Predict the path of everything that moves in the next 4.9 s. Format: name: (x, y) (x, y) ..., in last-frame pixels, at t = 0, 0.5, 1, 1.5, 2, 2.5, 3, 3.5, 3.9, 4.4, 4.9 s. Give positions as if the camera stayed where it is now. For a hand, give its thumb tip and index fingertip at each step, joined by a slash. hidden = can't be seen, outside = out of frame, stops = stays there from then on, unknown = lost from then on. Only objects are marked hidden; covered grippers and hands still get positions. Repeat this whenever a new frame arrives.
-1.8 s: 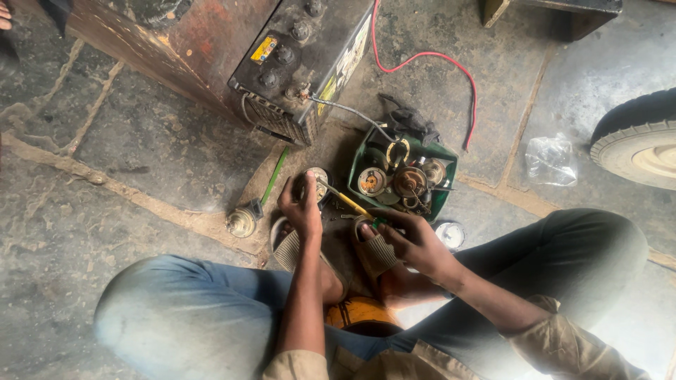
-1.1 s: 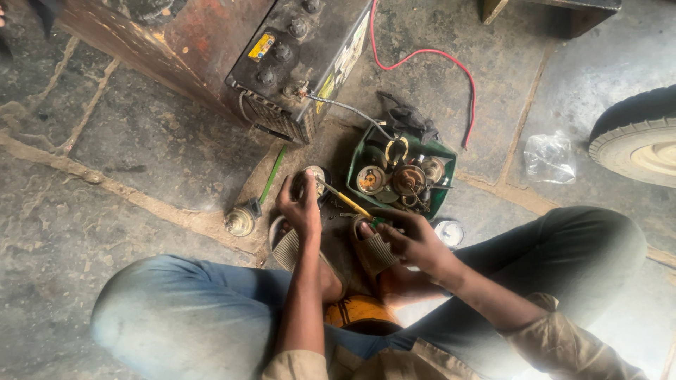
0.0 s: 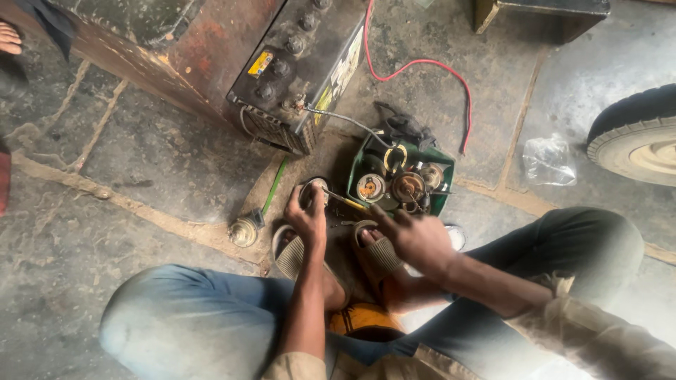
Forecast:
left hand: (314, 185)/(314, 185) (311, 184)/(308, 185) (313, 183)/(302, 186) (317, 185)/(317, 187) (315, 186)/(301, 186) (305, 184)/(301, 185) (302, 183)/(303, 183) (303, 182)/(302, 183) (305, 183)/(305, 186) (307, 181)/(299, 184) (306, 181)/(298, 183)
right hand: (400, 230)/(373, 207) (386, 225)/(374, 217) (390, 220)/(379, 214) (386, 229)/(377, 213) (381, 216)/(374, 220) (376, 216)/(369, 217) (377, 220)/(369, 212) (376, 225)/(368, 212) (373, 222)/(364, 210) (376, 215)/(366, 206) (374, 216)/(367, 206)

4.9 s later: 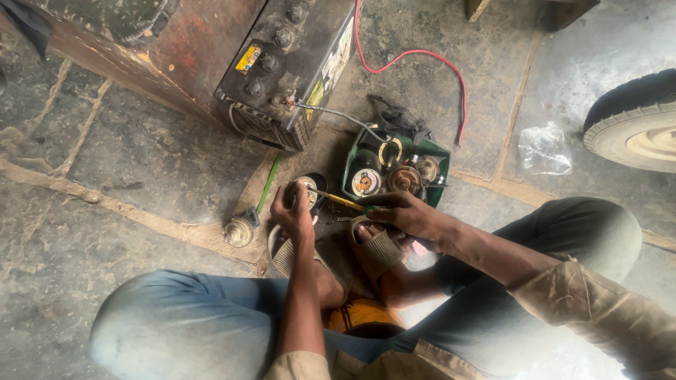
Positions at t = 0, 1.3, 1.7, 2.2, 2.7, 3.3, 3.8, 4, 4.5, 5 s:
round metal horn body: (302, 193) (304, 199) (301, 198) (307, 198) (304, 196) (308, 200) (305, 202) (306, 201) (307, 201) (318, 219)
left hand: (300, 179)/(291, 181) (300, 185)/(297, 188) (298, 185)/(298, 190) (305, 184)/(303, 188) (301, 185)/(301, 189) (302, 183)/(299, 185) (303, 184)/(289, 189) (301, 183)/(296, 184) (305, 183)/(302, 188) (320, 195)/(319, 202)
right hand: (370, 213)/(362, 203) (365, 222)/(353, 209) (368, 221)/(338, 203) (360, 208)/(359, 216) (367, 212)/(361, 195) (374, 221)/(355, 197) (366, 205)/(353, 206) (381, 210)/(364, 201) (372, 207)/(362, 185) (372, 217)/(376, 203)

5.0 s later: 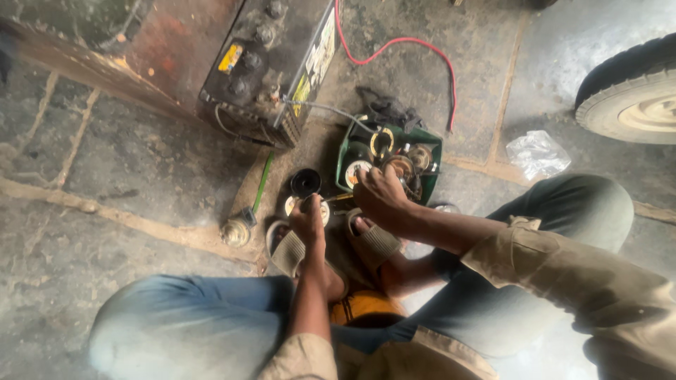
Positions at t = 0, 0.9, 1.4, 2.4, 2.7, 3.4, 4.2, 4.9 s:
screwdriver with green handle and yellow shaft: (351, 195) (374, 207) (378, 201) (407, 203) (408, 198) (374, 206) (373, 209) (359, 238)
round metal horn body: (313, 212) (328, 235) (333, 230) (324, 227) (328, 231) (332, 204) (340, 206) (307, 195)
left hand: (313, 189)/(313, 196) (336, 212)/(331, 220) (340, 204)/(337, 215) (318, 202)/(326, 209) (320, 202)/(326, 213) (325, 180)/(325, 181) (341, 185)/(344, 197) (295, 173)/(300, 179)
right hand: (366, 207)/(369, 192) (361, 225)/(360, 210) (362, 220)/(355, 202) (375, 193)/(378, 196) (376, 195)/(378, 197) (347, 190)/(350, 196) (350, 198)/(359, 187) (340, 249)/(351, 251)

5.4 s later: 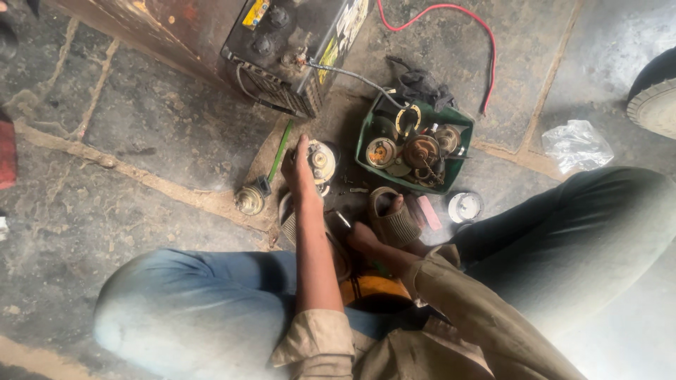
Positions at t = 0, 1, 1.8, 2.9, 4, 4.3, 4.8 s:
screwdriver with green handle and yellow shaft: (360, 239) (352, 222) (393, 177) (381, 189) (383, 205) (414, 201) (384, 177)
round metal horn body: (318, 161) (315, 162) (395, 129) (373, 144) (353, 143) (348, 144) (322, 147)
left hand: (301, 137)/(295, 146) (293, 143)/(305, 139) (344, 132)/(343, 116) (366, 140)/(369, 126) (348, 143)/(338, 133) (328, 139)/(331, 138) (306, 134)/(311, 135)
right hand: (340, 231)/(342, 232) (332, 185)/(331, 198) (440, 126)/(384, 126) (398, 124)/(365, 149) (359, 148)/(369, 136) (408, 153)/(399, 144) (395, 202)/(400, 182)

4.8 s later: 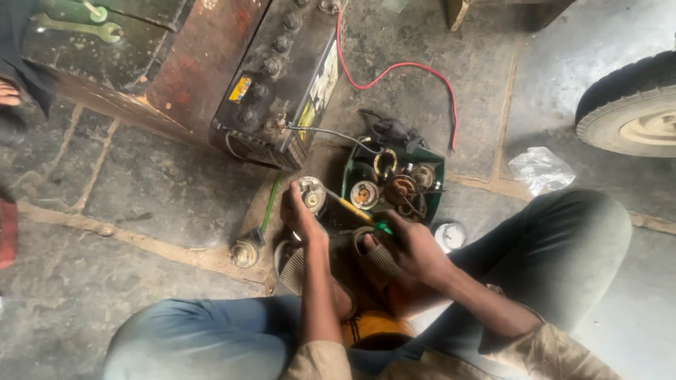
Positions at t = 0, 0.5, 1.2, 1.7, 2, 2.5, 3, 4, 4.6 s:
screwdriver with green handle and yellow shaft: (364, 216) (354, 223) (353, 226) (354, 225) (357, 222) (362, 221) (358, 204) (350, 191) (352, 193)
left hand: (293, 185)/(298, 186) (291, 183)/(304, 194) (291, 181)/(302, 198) (293, 182)/(303, 196) (298, 182)/(306, 191) (309, 184)/(310, 189) (303, 181)/(305, 183) (307, 183)/(295, 189) (302, 187)/(300, 190)
right hand: (377, 237)/(380, 219) (370, 230)/(368, 221) (370, 227)/(365, 245) (371, 226)/(365, 245) (375, 221)/(370, 243) (363, 225)/(358, 217) (367, 208)/(368, 205) (368, 200)/(358, 180) (360, 197)/(363, 189)

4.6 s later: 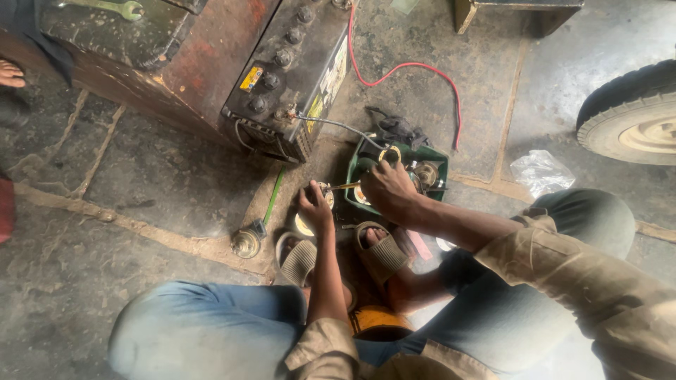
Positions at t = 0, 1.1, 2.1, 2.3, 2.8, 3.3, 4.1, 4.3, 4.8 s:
screwdriver with green handle and yellow shaft: (359, 184) (361, 190) (360, 191) (362, 186) (365, 187) (371, 185) (380, 181) (380, 179) (385, 229)
round metal horn body: (319, 197) (319, 196) (317, 195) (319, 194) (320, 199) (323, 201) (325, 197) (329, 201) (354, 226)
left hand: (310, 176)/(307, 180) (305, 175)/(312, 178) (307, 175)/(310, 178) (311, 175)/(305, 176) (312, 179)/(306, 180) (315, 180)/(306, 184) (317, 174)/(306, 177) (320, 176)/(318, 179) (342, 199)/(349, 201)
right hand: (367, 188)/(370, 180) (366, 188)/(379, 197) (365, 185)/(383, 201) (370, 181)/(384, 194) (367, 198)/(361, 182) (363, 197)/(353, 177) (359, 194)/(354, 179) (362, 195)/(354, 182) (348, 226)/(351, 198)

